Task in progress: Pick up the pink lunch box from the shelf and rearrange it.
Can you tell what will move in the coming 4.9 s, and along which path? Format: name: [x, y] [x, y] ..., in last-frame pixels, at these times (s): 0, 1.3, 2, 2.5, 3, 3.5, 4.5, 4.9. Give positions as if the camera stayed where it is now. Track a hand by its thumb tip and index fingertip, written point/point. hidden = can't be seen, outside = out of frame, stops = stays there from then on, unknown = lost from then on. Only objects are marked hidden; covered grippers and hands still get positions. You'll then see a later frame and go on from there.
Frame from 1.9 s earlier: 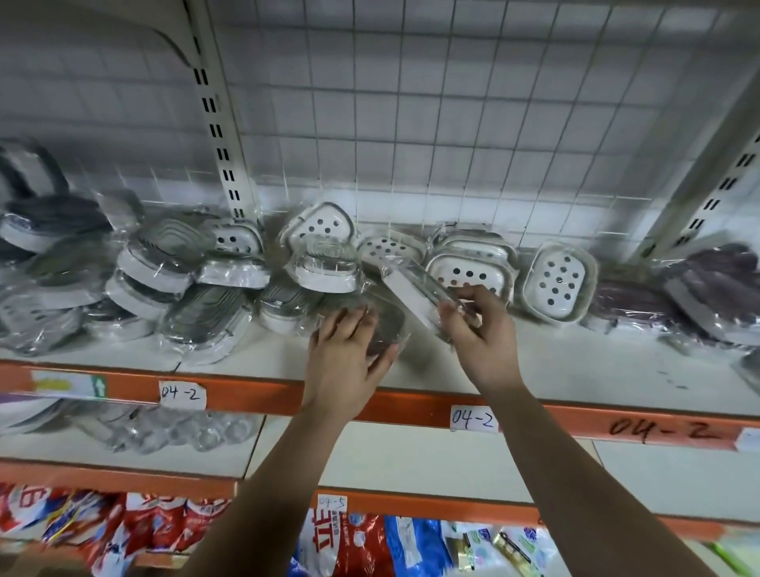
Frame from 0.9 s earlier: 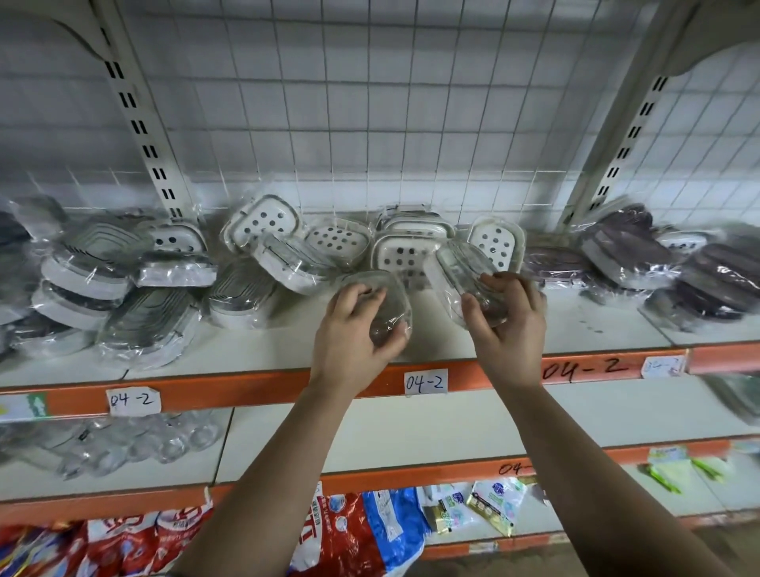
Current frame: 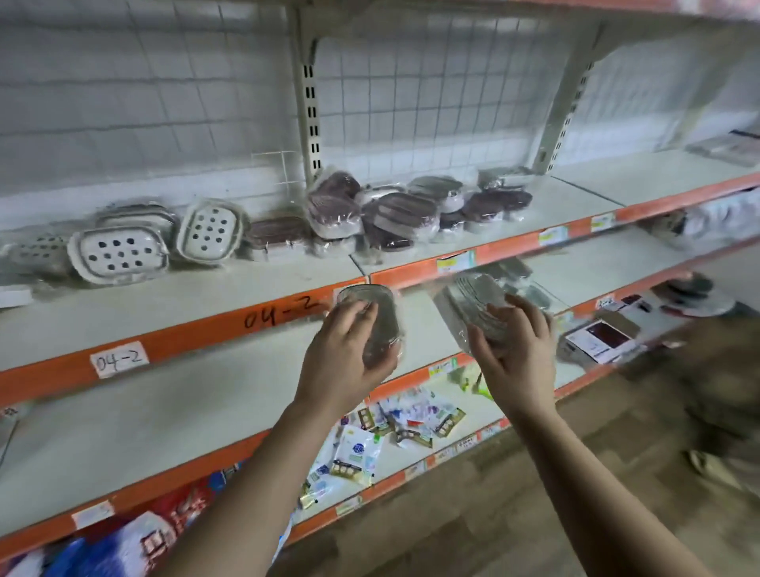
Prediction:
transparent wrapped box with white base: [368, 324] [539, 291] [531, 305] [514, 305] [505, 301] stops
transparent wrapped box with white base: [477, 309] [582, 280] [551, 292] [541, 291] stops
left hand: [394, 342]/[373, 311] [573, 293]/[544, 282] [559, 303]/[536, 296] [541, 303]/[519, 296] [532, 305]/[513, 291] [560, 304]/[544, 303] [417, 329]/[399, 340] [293, 320]/[274, 326]
right hand: [475, 325]/[488, 315] [594, 285]/[593, 275] [561, 291]/[559, 287] [549, 297]/[544, 292] [563, 299]/[556, 296] [583, 301]/[574, 295] [464, 282]/[453, 280] [350, 269]/[340, 262]

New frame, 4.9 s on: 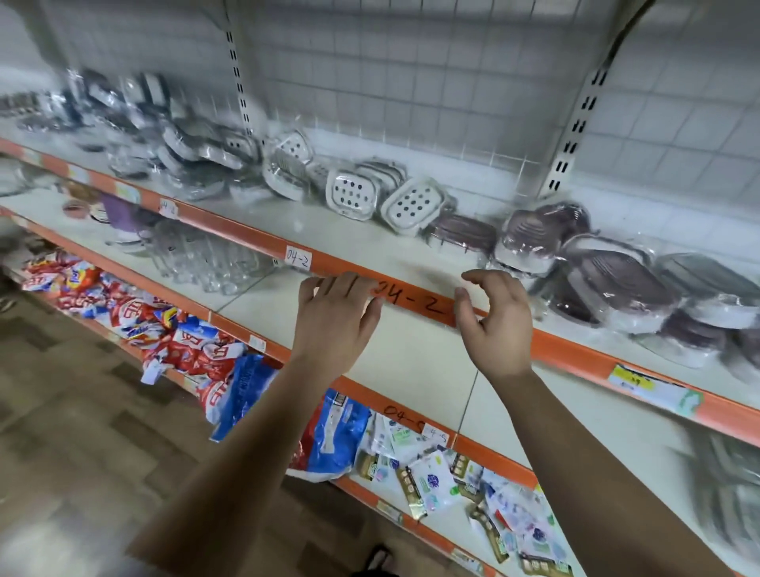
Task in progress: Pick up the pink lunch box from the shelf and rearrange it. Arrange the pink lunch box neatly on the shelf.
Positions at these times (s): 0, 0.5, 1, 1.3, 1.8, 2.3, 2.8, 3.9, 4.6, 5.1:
transparent wrapped box with white base: [249, 187] [249, 187] [249, 187] [249, 187] [253, 179] [264, 187] [277, 194] [515, 403] outside outside
transparent wrapped box with white base: [286, 177] [286, 177] [286, 177] [286, 177] [282, 175] [284, 170] [292, 186] [633, 534] outside outside
left hand: [373, 297]/[366, 294] [339, 211]/[335, 214] [277, 188]/[279, 192] [244, 178]/[252, 179] [235, 179]/[241, 176] [248, 190]/[249, 182] [258, 190]/[259, 187] [486, 428]/[494, 383] outside/[736, 480] outside
right hand: [463, 291]/[464, 280] [403, 201]/[404, 198] [332, 171]/[337, 171] [289, 175]/[297, 170] [270, 175]/[289, 170] [270, 171]/[289, 165] [279, 188]/[300, 180] [619, 561]/[669, 553] outside outside

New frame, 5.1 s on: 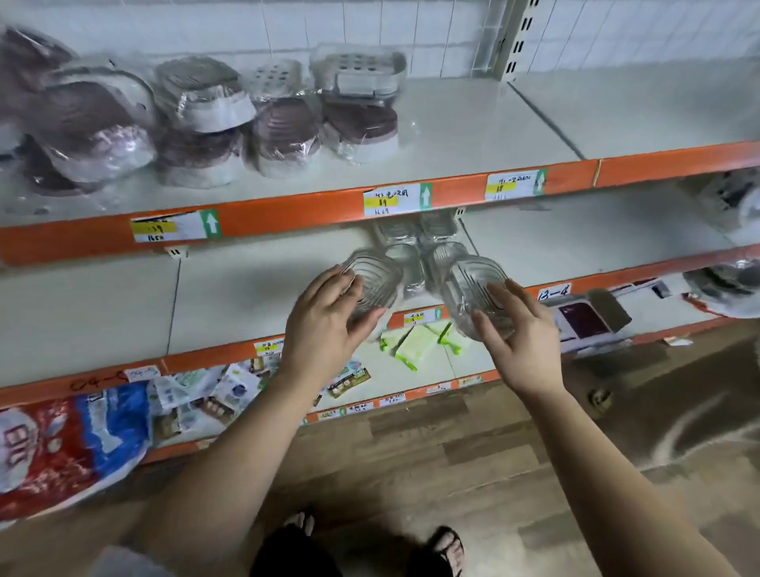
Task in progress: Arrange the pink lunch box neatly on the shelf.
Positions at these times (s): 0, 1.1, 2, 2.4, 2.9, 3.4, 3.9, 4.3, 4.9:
transparent wrapped box with white base: [369, 283] [401, 258] [402, 230] [406, 215] [404, 225] [404, 225] [404, 225] [404, 225] hidden
transparent wrapped box with white base: [477, 294] [454, 230] [444, 219] [444, 219] [444, 219] [444, 219] [444, 219] [444, 219] hidden
left hand: [376, 303]/[353, 280] [410, 269]/[388, 258] [412, 234]/[391, 226] [420, 217]/[399, 212] [430, 262]/[422, 254] [400, 305]/[388, 315] [114, 310]/[112, 322] outside outside
right hand: [475, 313]/[488, 290] [454, 240]/[462, 231] [460, 268]/[458, 257] [468, 280]/[465, 271] [468, 284]/[465, 272] [454, 296]/[448, 285] [239, 255]/[250, 247] outside outside

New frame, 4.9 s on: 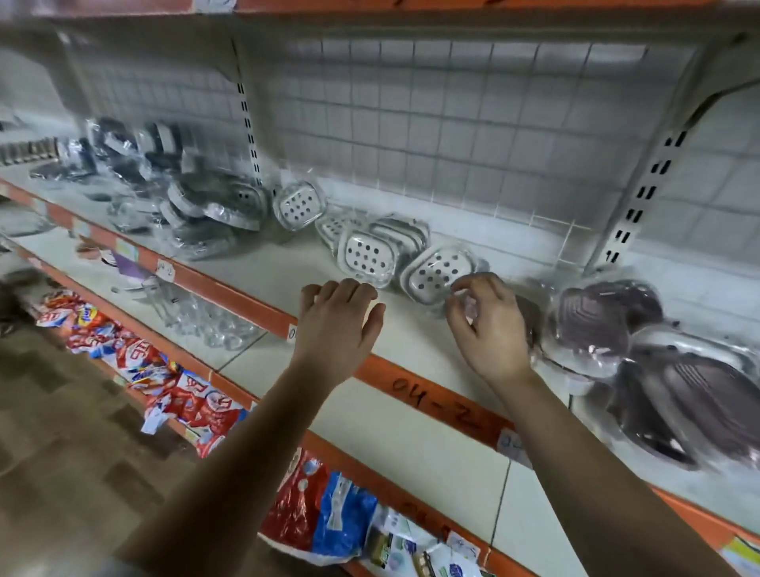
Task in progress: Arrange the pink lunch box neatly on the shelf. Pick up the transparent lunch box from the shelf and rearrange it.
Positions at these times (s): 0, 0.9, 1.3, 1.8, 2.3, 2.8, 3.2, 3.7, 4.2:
transparent wrapped box with perforated white base: [367, 257] [377, 262] [374, 266] [352, 270] stops
transparent wrapped box with perforated white base: [438, 275] [438, 275] [438, 275] [438, 275] [443, 279] [432, 282] [408, 283] [401, 283] [411, 276]
left hand: [375, 305]/[365, 304] [363, 232]/[364, 233] [359, 250]/[361, 230] [338, 288]/[339, 265] [337, 269]/[342, 266] stops
right hand: [452, 297]/[454, 290] [435, 260]/[438, 256] [434, 278]/[433, 271] [424, 269]/[427, 266] [455, 248]/[471, 249] [454, 249]/[460, 255] [416, 256]/[424, 255] [407, 258]/[413, 258] [396, 277]/[408, 267]

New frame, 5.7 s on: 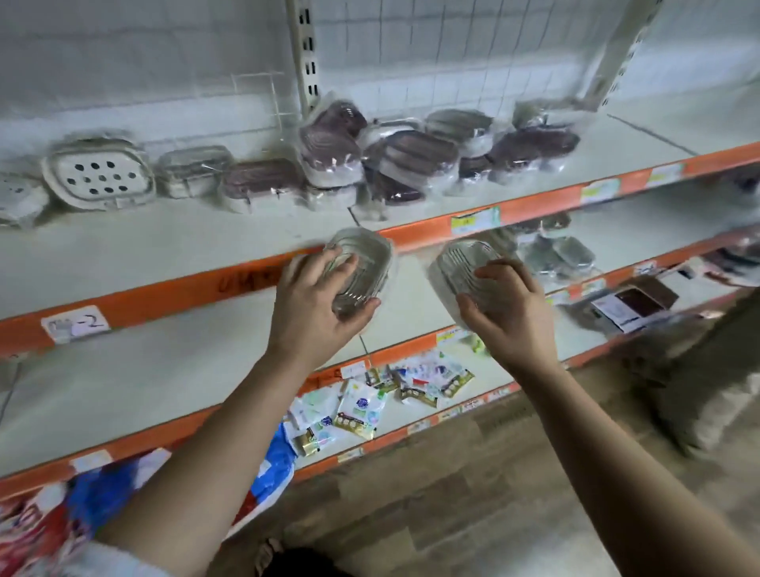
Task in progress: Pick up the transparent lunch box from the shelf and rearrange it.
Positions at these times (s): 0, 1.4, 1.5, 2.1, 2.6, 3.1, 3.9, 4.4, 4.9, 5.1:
transparent wrapped box with perforated white base: [357, 269] [557, 261] [554, 257] [555, 244] [549, 251] [549, 251] [549, 251] hidden hidden hidden
transparent wrapped box with perforated white base: [470, 278] [597, 255] [594, 247] [579, 243] [580, 243] [580, 243] [580, 243] hidden hidden hidden
left hand: [373, 297]/[351, 265] [579, 272]/[552, 259] [579, 267]/[551, 254] [581, 253]/[553, 244] [575, 262]/[555, 252] [586, 266]/[566, 269] [410, 307]/[372, 307] [204, 257]/[177, 259] [76, 212]/[68, 220] [50, 209]/[47, 215]
right hand: [465, 298]/[476, 280] [598, 261]/[604, 257] [596, 253]/[601, 248] [588, 249]/[583, 241] [605, 266]/[599, 262] [610, 263]/[599, 257] [445, 264]/[431, 260] [269, 217]/[260, 209] [146, 175]/[137, 165] [115, 174]/[106, 155]

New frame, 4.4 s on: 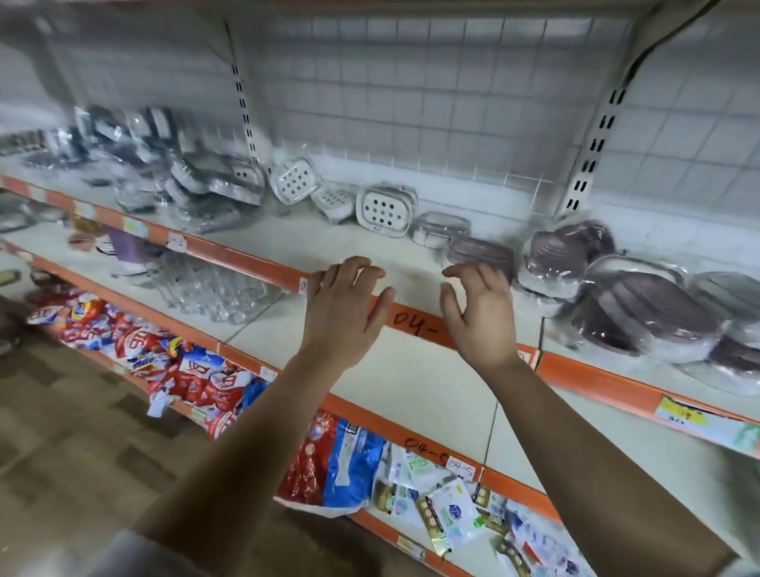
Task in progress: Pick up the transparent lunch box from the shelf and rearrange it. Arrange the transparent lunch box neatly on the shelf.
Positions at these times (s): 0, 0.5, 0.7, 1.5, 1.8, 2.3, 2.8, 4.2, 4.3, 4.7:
transparent wrapped box with perforated white base: [385, 212] [385, 212] [385, 212] [380, 210] [375, 225] [381, 235] [381, 235] [386, 235] [388, 235] [410, 249]
transparent wrapped box with perforated white base: [335, 201] [335, 201] [335, 201] [335, 201] [335, 201] [336, 198] [327, 203] [340, 217] [338, 216] [352, 221]
left hand: [387, 289]/[376, 281] [350, 227]/[346, 228] [342, 219]/[340, 221] [326, 206]/[332, 208] [325, 200]/[332, 201] [339, 219]/[340, 201] [328, 209]/[318, 205] [320, 212]/[327, 206] [325, 222]/[325, 213] [337, 221]/[340, 209]
right hand: [451, 285]/[449, 276] [400, 220]/[399, 212] [385, 212]/[389, 199] [367, 203]/[384, 199] [354, 225]/[373, 210] [367, 228]/[377, 227] [365, 226]/[379, 228] [363, 229]/[382, 230] [364, 232]/[382, 228] [388, 248]/[408, 237]

